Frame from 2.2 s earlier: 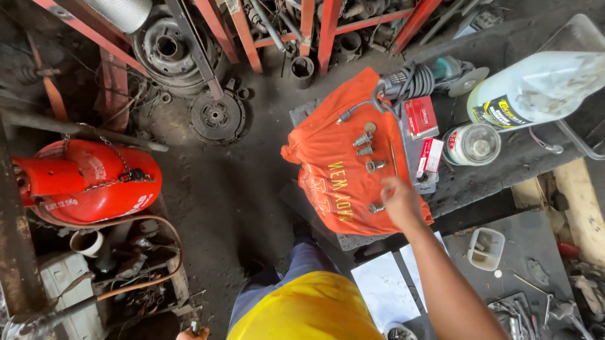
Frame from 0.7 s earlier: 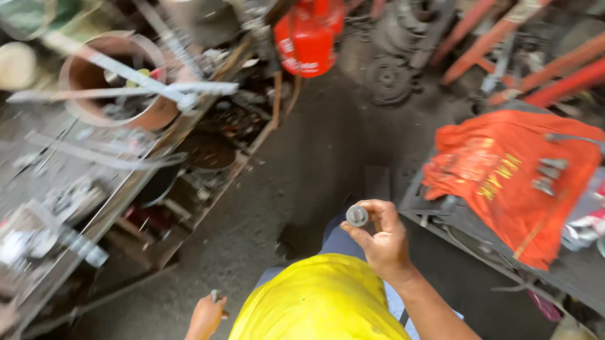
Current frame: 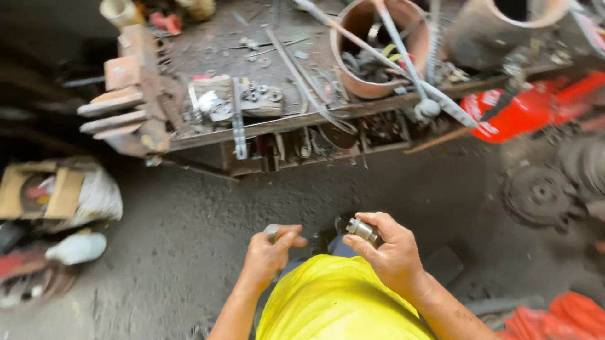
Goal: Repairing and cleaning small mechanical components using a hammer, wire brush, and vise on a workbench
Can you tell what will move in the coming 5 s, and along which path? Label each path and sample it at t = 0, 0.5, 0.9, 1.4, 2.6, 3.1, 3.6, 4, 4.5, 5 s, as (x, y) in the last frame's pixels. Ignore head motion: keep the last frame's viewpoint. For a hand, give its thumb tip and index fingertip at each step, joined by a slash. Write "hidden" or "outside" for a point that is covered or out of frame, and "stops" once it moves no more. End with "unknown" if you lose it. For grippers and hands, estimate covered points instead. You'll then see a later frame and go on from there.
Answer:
stepped cylindrical metal part: (363, 230) (305, 204) (242, 201) (154, 195) (127, 138) (123, 126) (120, 125) (117, 122) stops
steel punch: (272, 238) (273, 231) (227, 237) (142, 233) (110, 149) (107, 141) (104, 144) (103, 138) (94, 134) (102, 134)
metal-frame hacksaw: (305, 83) (305, 83) (305, 83) (305, 83) (305, 83) (315, 81) (299, 39) (196, 116) (196, 129) (181, 128)
left hand: (295, 229)/(301, 232) (287, 209)/(298, 198) (225, 203)/(241, 212) (137, 199)/(153, 200) (130, 140)/(127, 140) (125, 125)/(127, 124) (118, 124)/(126, 119) (118, 121)/(123, 111) (121, 117)/(116, 112) (130, 119)/(115, 124)
right hand: (348, 240)/(358, 218) (308, 220)/(300, 199) (256, 209)/(243, 194) (170, 204)/(163, 190) (227, 126)/(231, 124) (324, 115)/(336, 114) (323, 74)/(320, 92) (240, 107)/(231, 87) (244, 116)/(231, 102) (222, 119)/(212, 103)

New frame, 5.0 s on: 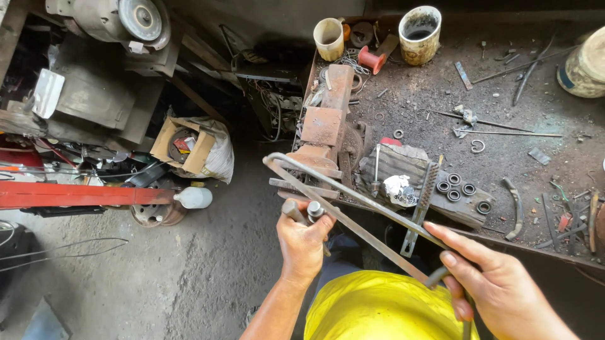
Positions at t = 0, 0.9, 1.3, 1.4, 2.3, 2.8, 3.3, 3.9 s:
stepped cylindrical metal part: (315, 211) (322, 214) (329, 215) (322, 214) (327, 212) (330, 213) (329, 214) (334, 223)
steel punch: (303, 224) (312, 228) (317, 221) (311, 221) (314, 222) (320, 228) (314, 230) (319, 230)
metal-frame hacksaw: (371, 224) (384, 232) (373, 222) (381, 231) (368, 217) (366, 214) (375, 222) (365, 217)
left hand: (333, 214)/(318, 216) (333, 221)/(334, 209) (346, 219)/(330, 216) (342, 217)/(324, 215) (341, 217)/(327, 211) (343, 220)/(332, 211) (342, 223)/(327, 211) (353, 228)/(331, 218)
right hand: (444, 263)/(429, 225) (461, 272)/(444, 231) (444, 257)/(427, 221) (452, 265)/(433, 227) (433, 246)/(415, 214) (430, 240)/(412, 211) (442, 250)/(424, 220) (432, 247)/(414, 217)

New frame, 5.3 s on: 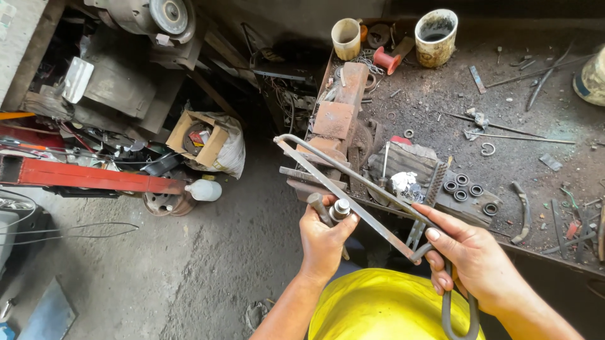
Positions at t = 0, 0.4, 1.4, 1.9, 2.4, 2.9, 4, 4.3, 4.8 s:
stepped cylindrical metal part: (340, 210) (336, 210) (338, 209) (330, 200) (341, 210) (334, 220) (298, 321) (339, 297) (326, 331)
steel punch: (326, 218) (323, 224) (325, 217) (306, 212) (323, 236) (330, 243) (306, 289) outside outside
metal-frame hacksaw: (369, 204) (380, 218) (372, 211) (394, 217) (544, 199) (534, 187) stops
grey wire brush: (428, 202) (428, 202) (428, 202) (428, 202) (428, 202) (425, 211) (280, 309) (315, 288) (301, 324)
left hand: (353, 216)/(340, 206) (349, 217)/(334, 207) (348, 214)/(335, 208) (342, 204)/(321, 201) (330, 209)/(338, 207) (321, 219)/(330, 215) (277, 326)/(290, 332) outside outside
right hand: (429, 234)/(414, 205) (442, 248)/(425, 217) (429, 240)/(415, 211) (454, 252)/(443, 222) (541, 261)/(547, 249) (422, 229)/(435, 235) (313, 307)/(310, 296) (331, 310)/(329, 298) unknown

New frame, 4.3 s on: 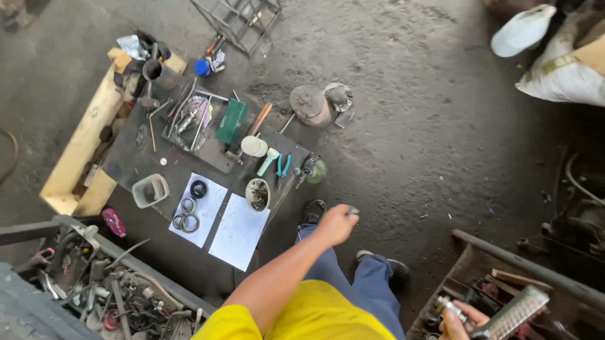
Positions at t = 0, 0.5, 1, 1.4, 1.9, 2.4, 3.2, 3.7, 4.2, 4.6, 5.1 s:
stepped cylindrical metal part: (451, 310) (418, 289) (385, 267) (557, 336) outside outside outside outside outside outside outside
steel punch: (352, 211) (289, 179) (231, 150) hidden hidden hidden hidden hidden hidden hidden hidden
grey wire brush: (501, 321) (455, 288) (410, 256) outside outside outside outside outside outside outside outside
left hand: (355, 217)/(352, 217) (248, 177)/(246, 174) (346, 222)/(343, 231) (559, 338)/(557, 328) outside outside outside outside outside outside outside

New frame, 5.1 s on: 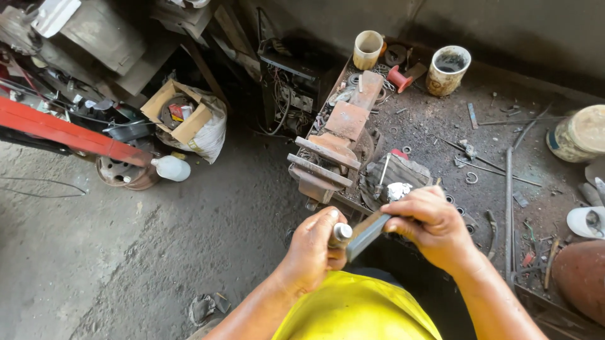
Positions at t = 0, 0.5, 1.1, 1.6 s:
stepped cylindrical metal part: (339, 235) (337, 236) (327, 228) (332, 230)
grey wire brush: (378, 228) (360, 220) (365, 258) (356, 238)
left hand: (335, 211)/(338, 230) (332, 204)/(348, 227) (317, 212)/(325, 229) (319, 218)/(331, 232)
right hand: (387, 228)/(384, 213) (343, 241)/(336, 223) (375, 259)/(361, 236) (368, 239)/(356, 218)

